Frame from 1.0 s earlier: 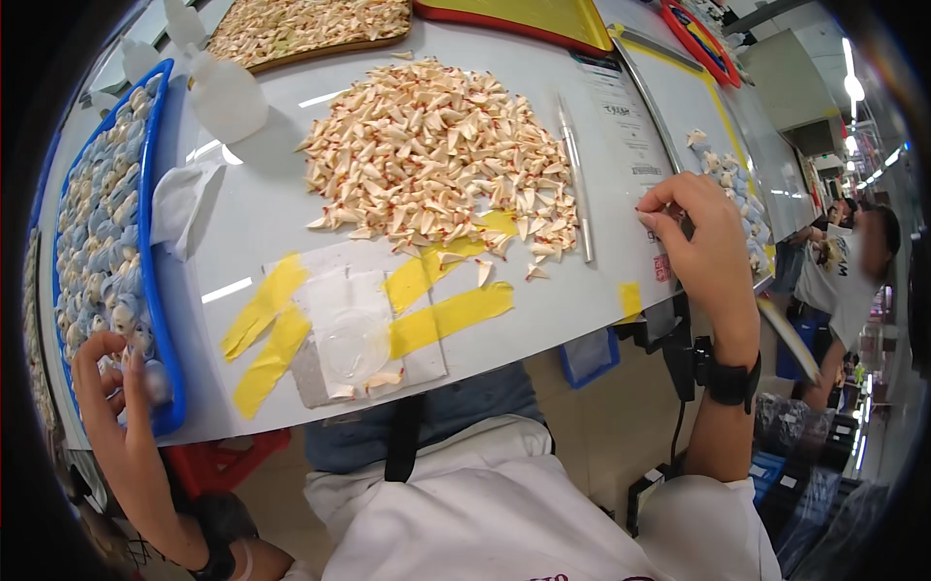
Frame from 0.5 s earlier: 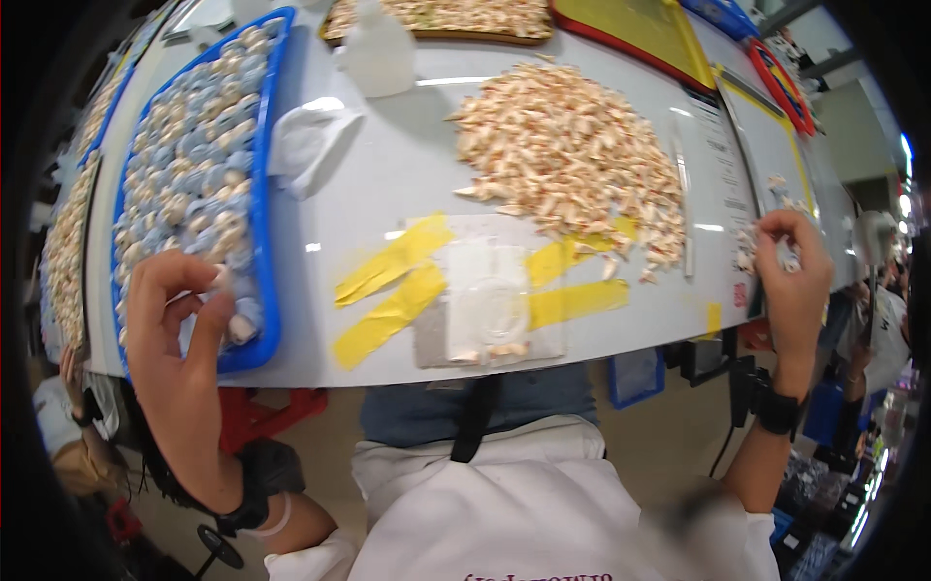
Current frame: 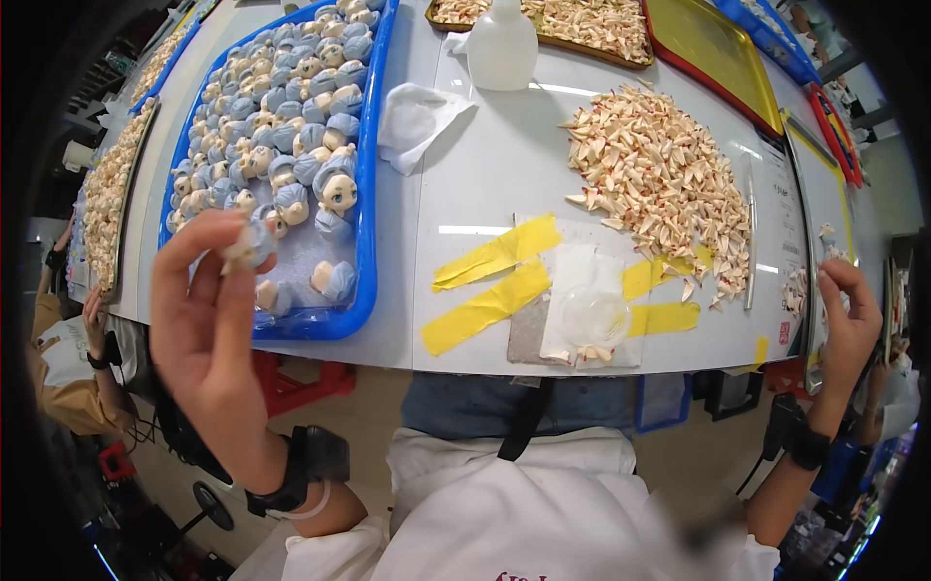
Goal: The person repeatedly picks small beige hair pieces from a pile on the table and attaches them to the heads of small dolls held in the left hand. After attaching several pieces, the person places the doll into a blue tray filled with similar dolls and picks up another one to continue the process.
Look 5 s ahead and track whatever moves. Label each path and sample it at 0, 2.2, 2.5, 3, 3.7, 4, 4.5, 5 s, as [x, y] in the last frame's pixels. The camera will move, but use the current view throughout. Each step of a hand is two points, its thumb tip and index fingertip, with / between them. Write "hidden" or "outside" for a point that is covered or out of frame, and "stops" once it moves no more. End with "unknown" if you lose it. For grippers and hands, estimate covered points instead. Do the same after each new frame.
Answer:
blue-haired doll head: [250, 244] [520, 397] [544, 400] [567, 432] [507, 367] [507, 362] [495, 369] [489, 371]
small pointed beige piece with red tip: hidden [606, 328] [611, 440] [588, 430] [484, 364] [482, 358] [470, 363] [465, 362]
small pointed beige piece with red tip: hidden hidden hidden hidden hidden hidden [737, 241] [748, 266]
left hand: [246, 264]/[238, 226] [535, 461]/[521, 354] [570, 476]/[546, 361] [558, 440]/[561, 401] [548, 412]/[483, 320] [543, 408]/[482, 310] [528, 406]/[471, 317] [521, 415]/[457, 319]
right hand: [829, 279]/[831, 269] [631, 313]/[628, 297] [608, 427]/[639, 423] [579, 420]/[612, 427] [723, 271]/[723, 253] [733, 254]/[735, 238] [753, 253]/[753, 237] [757, 270]/[759, 252]

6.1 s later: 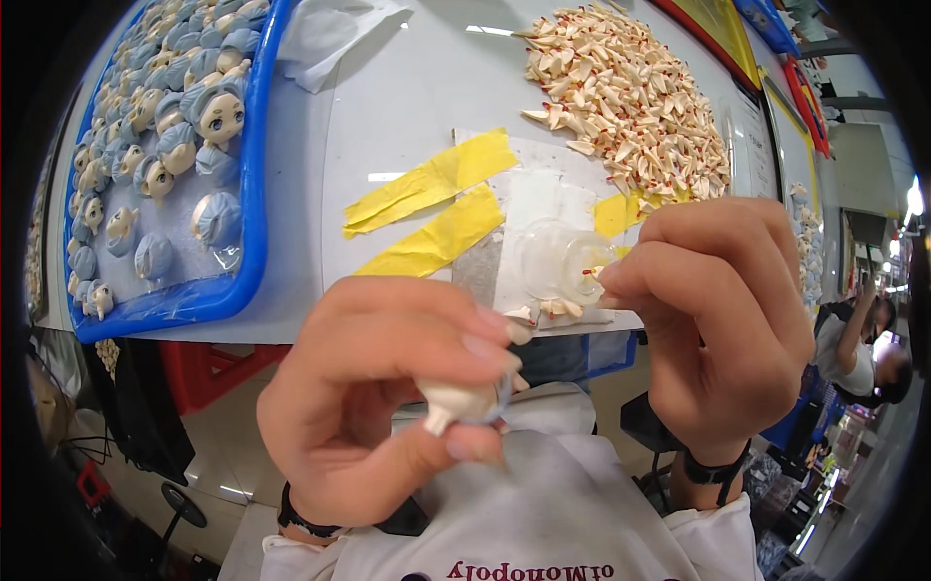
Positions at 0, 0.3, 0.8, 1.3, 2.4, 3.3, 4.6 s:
blue-haired doll head: [468, 392] [476, 387] [502, 410] [526, 406] hidden hidden hidden
blue-haired doll head: [154, 256] [154, 256] [154, 256] [154, 256] [150, 253] [315, 373] [460, 341]
small pointed beige piece with red tip: [601, 272] [586, 274] [530, 402] [563, 400] hidden hidden hidden
left hand: [496, 497]/[449, 352] [520, 497]/[447, 317] [538, 524]/[458, 353] [553, 439]/[521, 379] [128, 267]/[135, 236] [287, 435]/[297, 255] [494, 381]/[442, 265]
right hand: [631, 279]/[643, 268] [627, 284]/[639, 274] [555, 398]/[588, 394] [546, 476]/[597, 303] [764, 252]/[772, 242] [781, 253]/[777, 237] [665, 254]/[676, 233]

